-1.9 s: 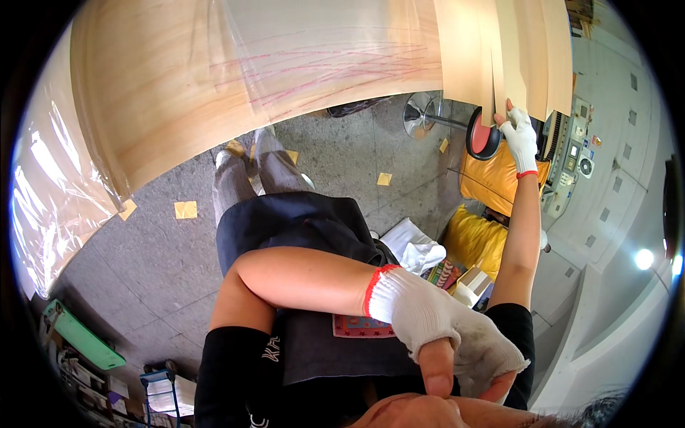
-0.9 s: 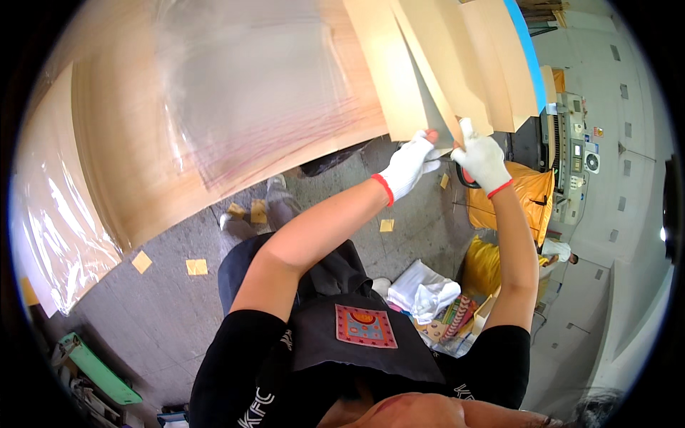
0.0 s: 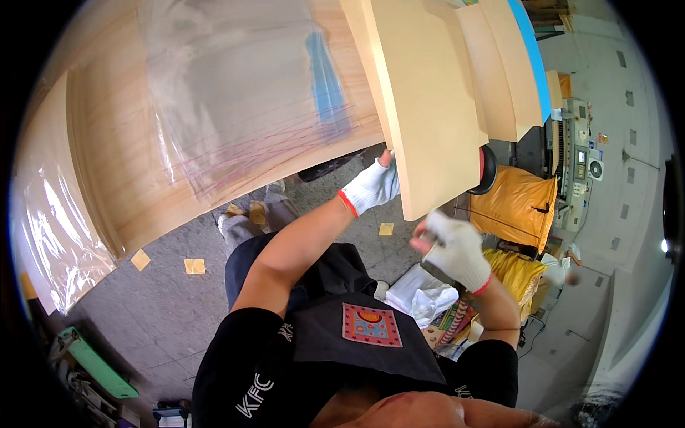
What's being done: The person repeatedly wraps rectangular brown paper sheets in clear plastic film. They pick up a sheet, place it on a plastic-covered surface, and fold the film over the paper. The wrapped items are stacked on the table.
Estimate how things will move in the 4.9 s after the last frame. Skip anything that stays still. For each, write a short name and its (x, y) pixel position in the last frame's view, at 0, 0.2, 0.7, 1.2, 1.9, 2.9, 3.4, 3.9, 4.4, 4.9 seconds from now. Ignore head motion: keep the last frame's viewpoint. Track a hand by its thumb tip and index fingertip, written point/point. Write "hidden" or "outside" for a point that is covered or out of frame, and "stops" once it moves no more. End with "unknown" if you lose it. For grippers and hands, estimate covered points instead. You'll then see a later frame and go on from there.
bundle of brown paper sheets: (428, 91) (430, 90) (429, 96) (427, 94) (417, 101) (197, 121) (200, 126) (204, 131) (204, 112) (218, 104)
blue paper sheet: hidden (402, 212) (401, 184) (382, 108) hidden (388, 121) outside outside outside outside
left hand: (388, 150)/(420, 145) (392, 155)/(418, 149) (393, 160)/(421, 149) (396, 166)/(407, 164) (374, 68)/(370, 70) (159, 176)/(159, 165) (162, 183)/(161, 174) (171, 190)/(167, 185) (179, 167)/(178, 158) (183, 148)/(187, 139)
right hand: (414, 245)/(423, 230) (404, 242)/(392, 242) (419, 230)/(422, 236) (442, 218)/(396, 206) (451, 189)/(429, 170) (435, 93)/(443, 83) outside outside (235, 47)/(245, 32) (237, 35)/(263, 29)

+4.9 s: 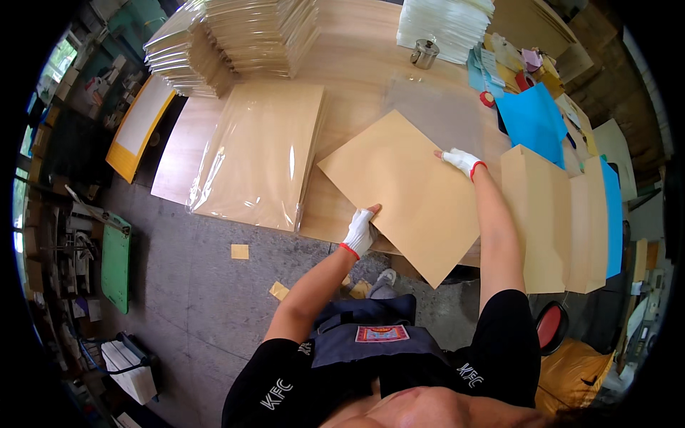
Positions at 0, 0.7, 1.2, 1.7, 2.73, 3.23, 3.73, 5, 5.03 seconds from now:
bundle of brown paper sheets: (407, 193) (462, 276) (433, 294) (420, 293) (435, 265) (421, 234) (286, 197) (291, 232) (290, 233)
clear plastic sleeve: (444, 123) (444, 123) (427, 183) (432, 193) (429, 198) (386, 151) (243, 69) (260, 158) (257, 161)
left hand: (377, 205)/(378, 201) (399, 334)/(409, 311) (387, 206)/(399, 196) (401, 219)/(412, 214) (388, 266)/(399, 260) (401, 246)/(389, 215) (209, 197)/(217, 181) (225, 256)/(235, 250) (226, 260)/(236, 254)
right hand: (436, 154)/(448, 157) (488, 283)/(497, 265) (454, 314)/(469, 309) (445, 295)/(461, 279) (463, 274)/(483, 266) (452, 232)/(464, 225) (345, 190)/(349, 180) (358, 212)/(356, 205) (359, 215)/(358, 207)

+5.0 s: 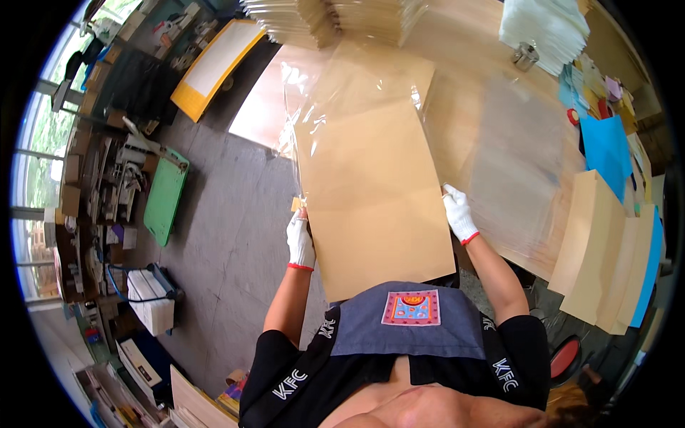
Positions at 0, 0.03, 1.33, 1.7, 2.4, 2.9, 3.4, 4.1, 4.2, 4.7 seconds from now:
bundle of brown paper sheets: (375, 198) (373, 199) (362, 112) (365, 109) (368, 112) (363, 108) (360, 110) (359, 120) (360, 119) (359, 114)
left hand: (302, 208)/(313, 204) (303, 212)/(314, 209) (299, 209)/(305, 214) (308, 207)/(312, 214) (311, 207)/(314, 213) (315, 186)/(320, 180) (303, 199)/(303, 195) (294, 180)/(296, 186) (298, 182)/(300, 187) (293, 148)/(291, 139)
right hand: (441, 193)/(440, 185) (443, 196)/(441, 188) (392, 186)/(393, 168) (350, 193)/(350, 182) (584, 259)/(582, 264) (460, 210)/(468, 186) (429, 189)/(421, 182) (434, 163)/(438, 168) (434, 163)/(439, 166) (409, 182)/(415, 181)

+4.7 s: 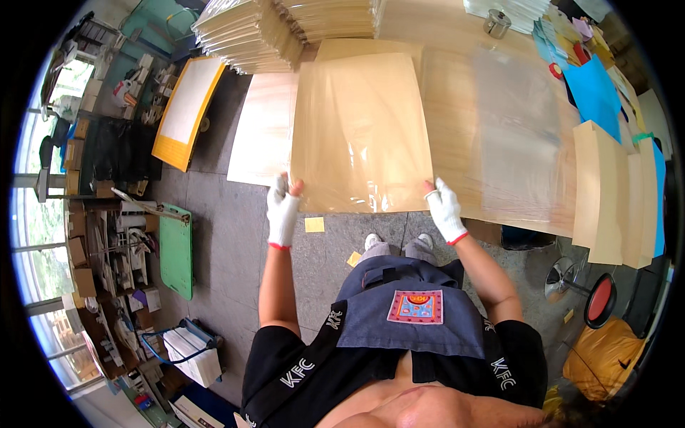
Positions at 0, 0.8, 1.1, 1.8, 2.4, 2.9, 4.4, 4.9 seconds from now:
bundle of brown paper sheets: (361, 131) (382, 135) (376, 124) stops
clear plastic sleeve: (361, 131) (382, 135) (376, 124) stops
bundle of brown paper sheets: hidden hidden (627, 213) (622, 212) (613, 262) (601, 251) (540, 270) (537, 250)
clear plastic sleeve: (519, 144) (519, 144) (519, 144) (519, 144) (519, 144) (519, 144) (545, 168) (565, 179)
left hand: (302, 182)/(295, 171) (314, 179)/(306, 172) (292, 168)/(274, 151) (578, 225)/(571, 228) (569, 246)/(567, 246) (568, 248)/(565, 248) (491, 175)/(500, 171) (499, 188)/(507, 187)
right hand: (425, 184)/(428, 179) (425, 179)/(442, 174) (436, 183)/(454, 163) (589, 256)/(584, 249) (600, 308)/(594, 305) (602, 254)/(602, 260) (537, 261)/(547, 255) (549, 255)/(561, 253)

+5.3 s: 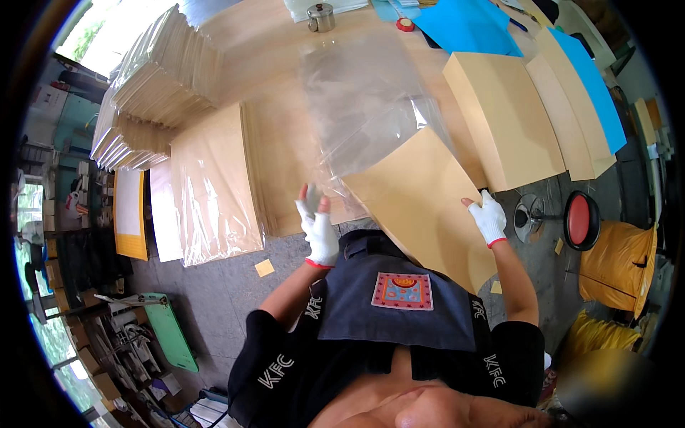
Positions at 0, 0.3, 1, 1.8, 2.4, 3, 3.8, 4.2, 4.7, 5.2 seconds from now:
bundle of brown paper sheets: (426, 209) (414, 187) (369, 196) (373, 193) (369, 170) (366, 147) (365, 148) (369, 147) (364, 148) (367, 157)
clear plastic sleeve: (375, 144) (368, 141) (369, 143) (369, 170) (369, 173) (367, 157) (366, 156) (369, 153) (365, 155) (367, 162)
left hand: (321, 199)/(315, 186) (375, 194)/(369, 179) (314, 179)/(318, 174) (317, 238)/(327, 238) (336, 274)/(337, 263) (329, 249)/(331, 251) (327, 245)/(332, 247) (319, 250)/(318, 244) (333, 241)/(343, 233) (323, 252)/(326, 243)
right hand: (463, 200)/(484, 191) (446, 173)/(465, 172) (419, 149)/(416, 140) (438, 214)/(435, 212) (439, 251)/(434, 245) (406, 221)/(412, 209) (336, 251)/(340, 245) (563, 279)/(567, 279) (436, 212)/(423, 196) (439, 224)/(435, 216)

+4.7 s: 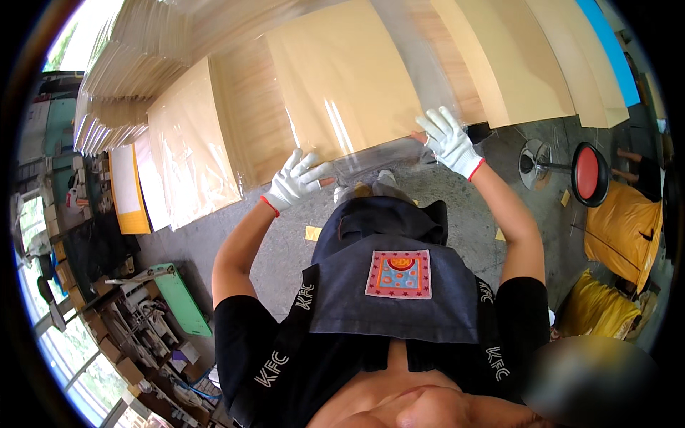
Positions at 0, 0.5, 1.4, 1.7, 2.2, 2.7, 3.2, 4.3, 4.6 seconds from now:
bundle of brown paper sheets: (342, 80) (346, 89) (349, 99) (345, 96) (258, 115) (182, 154) (189, 145) stops
clear plastic sleeve: (345, 88) (346, 94) (349, 99) (345, 96) (258, 115) (182, 154) (189, 145) stops
left hand: (319, 184)/(328, 175) (309, 196)/(310, 186) (303, 170)/(302, 168) (287, 158)/(297, 153) (227, 175)/(220, 156) (173, 203)/(170, 196) (183, 199)/(190, 196) (371, 117)/(366, 91) (372, 125)/(362, 94)
right hand: (432, 148)/(415, 131) (435, 162)/(429, 153) (433, 132)/(426, 140) (428, 113)/(426, 118) (366, 137)/(359, 122) (231, 182)/(255, 161) (236, 154)/(255, 135) (507, 125)/(516, 120) (512, 120)/(533, 110)

